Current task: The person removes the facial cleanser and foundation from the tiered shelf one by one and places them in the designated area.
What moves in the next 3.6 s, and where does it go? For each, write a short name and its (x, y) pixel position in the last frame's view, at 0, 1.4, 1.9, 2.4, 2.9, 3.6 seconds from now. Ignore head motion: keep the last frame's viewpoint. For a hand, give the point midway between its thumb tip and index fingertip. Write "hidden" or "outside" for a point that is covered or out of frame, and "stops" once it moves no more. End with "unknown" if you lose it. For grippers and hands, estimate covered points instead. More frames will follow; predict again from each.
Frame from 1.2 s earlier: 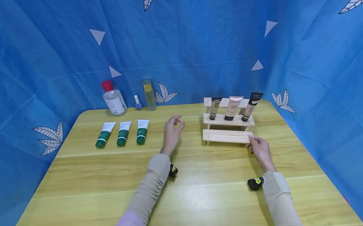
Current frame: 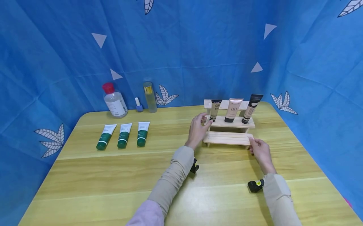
small beige foundation tube: (215, 110) (211, 112) (201, 117) (188, 121) (163, 131) (123, 150)
left hand: (211, 116) (212, 117) (203, 122) (191, 127) (167, 137) (127, 156)

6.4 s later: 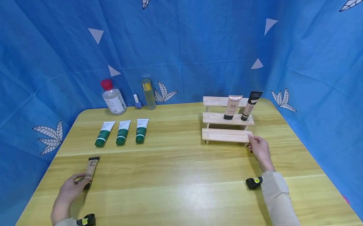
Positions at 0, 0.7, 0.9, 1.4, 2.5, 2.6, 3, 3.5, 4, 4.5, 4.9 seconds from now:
pink BB cream tube: (232, 107) (232, 107) (232, 107) (232, 107) (232, 107) (232, 107) (232, 107) (231, 108) (232, 107) (227, 110) (218, 113)
left hand: (90, 175) (86, 162) (101, 147) (181, 124) (222, 115) (223, 115) (226, 114) (230, 113) (230, 113) (226, 116) (218, 120)

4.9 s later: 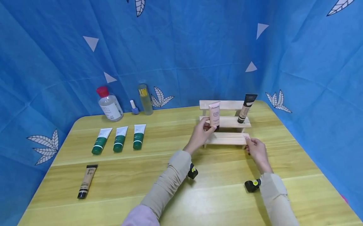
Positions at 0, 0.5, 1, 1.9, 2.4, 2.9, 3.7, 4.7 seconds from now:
pink BB cream tube: (215, 116) (203, 123) (183, 132) (143, 148) (124, 158) (108, 174) hidden (110, 178)
left hand: (215, 123) (204, 129) (186, 138) (146, 153) (125, 164) (107, 178) unknown

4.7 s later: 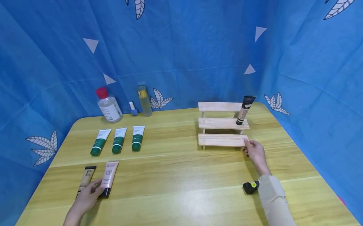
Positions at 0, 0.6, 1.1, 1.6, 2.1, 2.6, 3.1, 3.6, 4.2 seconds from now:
left hand: (106, 181) (110, 165) (152, 152) (173, 149) (191, 146) (206, 141) (220, 135) (228, 127) (235, 119)

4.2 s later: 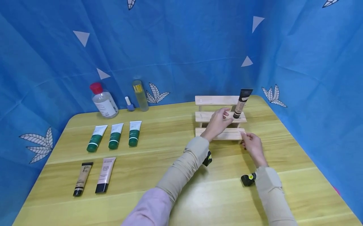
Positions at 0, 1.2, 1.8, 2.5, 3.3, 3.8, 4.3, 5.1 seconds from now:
black and beige foundation tube: (241, 104) (241, 104) (238, 108) (225, 113) (196, 128) (183, 132) (171, 133) (149, 150)
left hand: (232, 113) (240, 110) (238, 114) (226, 119) (200, 134) (188, 139) (176, 141) (154, 158)

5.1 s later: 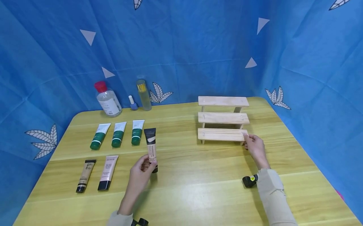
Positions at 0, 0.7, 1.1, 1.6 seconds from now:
black and beige foundation tube: (151, 149) (132, 165) stops
left hand: (156, 157) (134, 170) stops

